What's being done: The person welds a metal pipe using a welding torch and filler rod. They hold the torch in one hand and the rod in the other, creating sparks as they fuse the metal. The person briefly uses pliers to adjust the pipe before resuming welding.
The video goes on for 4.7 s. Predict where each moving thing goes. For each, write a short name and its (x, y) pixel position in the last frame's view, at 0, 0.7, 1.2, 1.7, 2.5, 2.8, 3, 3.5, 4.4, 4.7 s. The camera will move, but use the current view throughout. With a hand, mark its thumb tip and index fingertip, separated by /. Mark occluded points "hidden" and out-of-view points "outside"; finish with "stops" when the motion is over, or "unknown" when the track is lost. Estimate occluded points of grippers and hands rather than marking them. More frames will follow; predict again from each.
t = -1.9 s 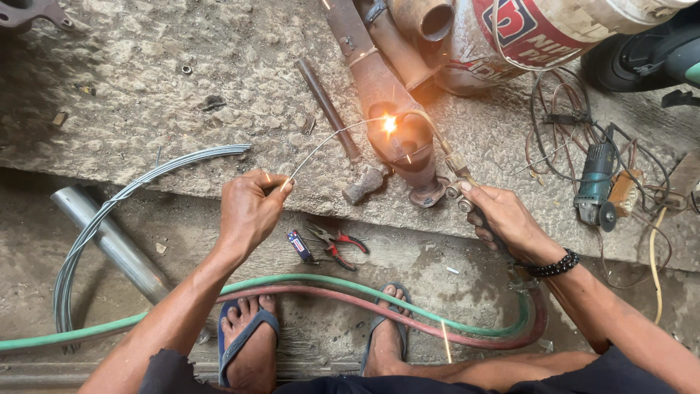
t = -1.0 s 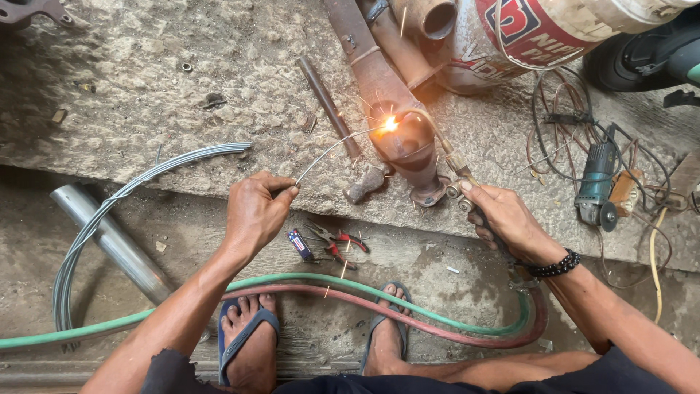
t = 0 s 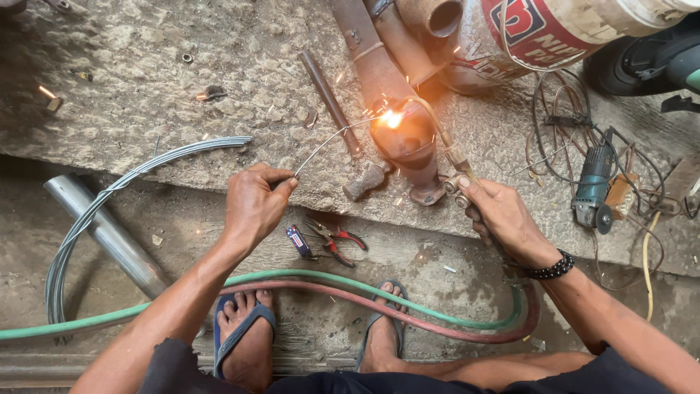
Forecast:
thin filler rod: (327, 140) (325, 142) (329, 142) (326, 142) (326, 131) (319, 136) (318, 140) (317, 148) (315, 157) (313, 155)
left hand: (292, 181)/(295, 174) (290, 181)/(294, 172) (293, 180)/(296, 173) (293, 179)/(297, 170) (284, 179)/(288, 171) (278, 182)/(282, 175) (278, 187)/(282, 179) (276, 191)/(282, 183) (277, 196)/(282, 190) (275, 199)/(279, 194)

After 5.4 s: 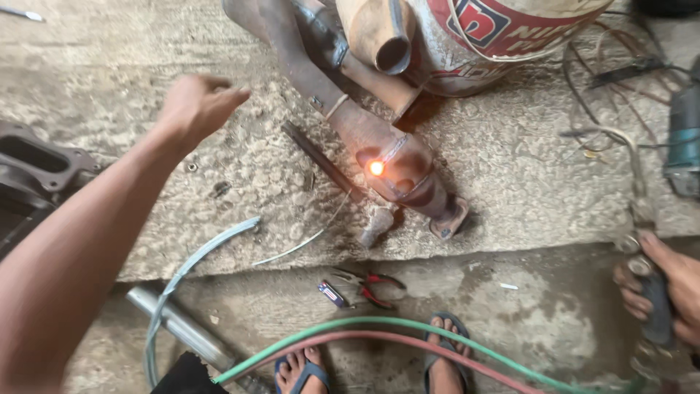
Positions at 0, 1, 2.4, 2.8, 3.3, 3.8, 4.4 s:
gas welding torch: (645, 252) (607, 291) (551, 221) stops
flanged exhaust pipe with bulge: (366, 137) (352, 143) (384, 141) stops
red-handled pliers: (365, 285) (365, 285) (365, 285) (355, 285) (452, 297) (471, 248) (471, 244)
green and red gas hoses: (383, 327) (369, 331) (379, 337) stops
left hand: (251, 91)/(237, 89) (301, 46)/(271, 57) (274, 359)/(271, 335) (272, 372)/(263, 327) (251, 373)/(260, 314) (256, 369)/(258, 321) (271, 390)/(271, 346)
right hand: (642, 236)/(640, 270) (606, 285)/(590, 301) (434, 281)/(431, 289) (384, 281)/(377, 279) (476, 322)/(450, 288) (495, 277)/(466, 256) (474, 264)/(476, 271)

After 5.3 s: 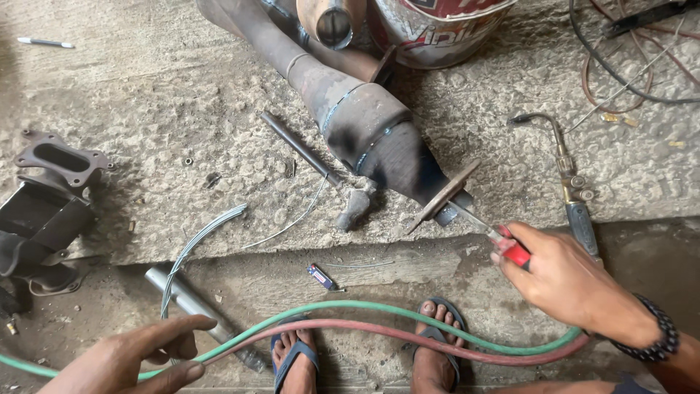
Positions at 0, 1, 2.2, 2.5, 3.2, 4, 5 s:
gas welding torch: (572, 197) (572, 197) (572, 197) (572, 197) (572, 197) (572, 197) (673, 214)
flanged exhaust pipe with bulge: (339, 104) hidden (341, 43) (315, 95) (323, 126) (317, 135) (317, 137)
red-handled pliers: (498, 238) hidden (624, 143) (504, 229) (450, 257) (426, 268) (479, 264)
green and red gas hoses: (377, 316) (377, 316) (377, 316) (377, 316) (377, 316) (377, 316) (364, 339)
left hand: (196, 370)/(208, 322) (193, 385)/(217, 336) outside/(245, 357) outside/(236, 356) outside/(243, 374) outside/(239, 373) (239, 393)/(239, 385)

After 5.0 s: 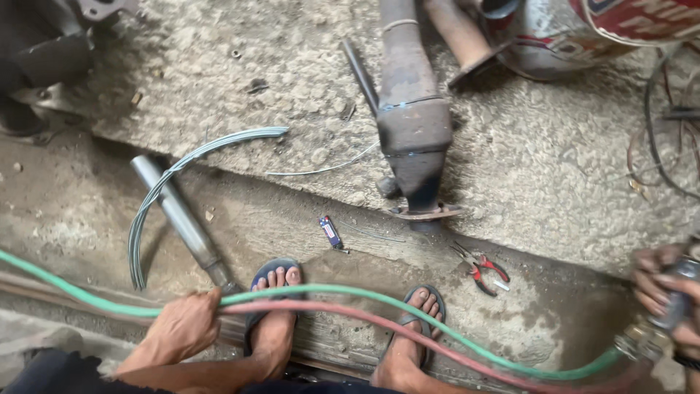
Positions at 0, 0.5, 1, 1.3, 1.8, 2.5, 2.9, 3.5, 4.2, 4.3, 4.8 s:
gas welding torch: (680, 279) (521, 202) (390, 212) (387, 207) (461, 212) (393, 200) (389, 207) (395, 204) (478, 214) (489, 217) (539, 220)
curved bundle of filler wires: (167, 175) (167, 175) (166, 181) (177, 174) (158, 179) (180, 165) (182, 166) (181, 167) (141, 138) (144, 142) (165, 127)
green and red gas hoses: (361, 302) (308, 318) (272, 311) (280, 309) (274, 313) (290, 314) (289, 310) (294, 309) (288, 313) (293, 314) (322, 318)
left hand: (211, 318)/(211, 309) (190, 334)/(200, 314) (131, 240)/(136, 231) (140, 235)/(138, 233) (108, 229)/(107, 225) (127, 230)/(126, 225) (129, 229)/(128, 223) (127, 232)/(127, 225) (58, 208)/(63, 204) (68, 210)/(72, 205) (262, 180)/(278, 171)
right hand: (640, 282)/(648, 267) (535, 219)/(521, 214) (377, 218)/(398, 236) (365, 206)/(377, 203) (440, 210)/(447, 216) (367, 193)/(385, 213) (369, 208)/(384, 220) (376, 202)/(396, 223) (462, 211)/(454, 209) (473, 214)/(466, 211) (535, 212)/(512, 209)

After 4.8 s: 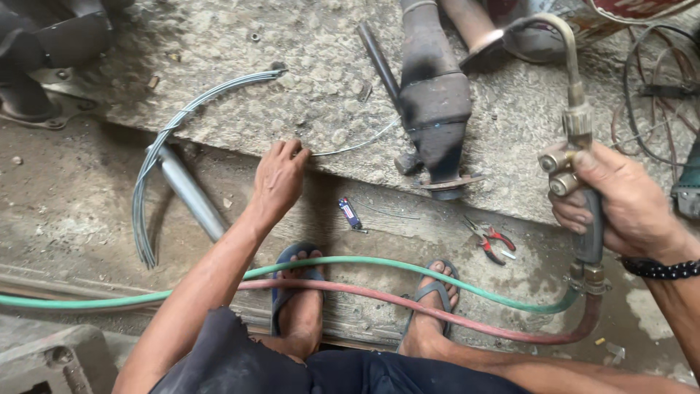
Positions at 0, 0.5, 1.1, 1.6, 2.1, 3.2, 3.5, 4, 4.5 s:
gas welding torch: (581, 164) (583, 165) (587, 164) (599, 154) (565, 145) (555, 147) stops
thin filler rod: (357, 146) (340, 148) (320, 84) (381, 76) (397, 70) (401, 71) stops
green and red gas hoses: (377, 278) (406, 276) (425, 269) (437, 266) (441, 250) (439, 245) stops
left hand: (290, 162)/(305, 153) (278, 164)/(287, 170) (259, 152)/(257, 139) (324, 127)/(327, 118) (352, 108)/(350, 103) (362, 98)/(363, 100) (362, 98)/(363, 98) stops
right hand: (573, 160)/(550, 162) (566, 180)/(558, 167) (600, 159)/(573, 174) (610, 134)/(589, 164) (565, 138)/(564, 165) (552, 139)/(550, 167) stops

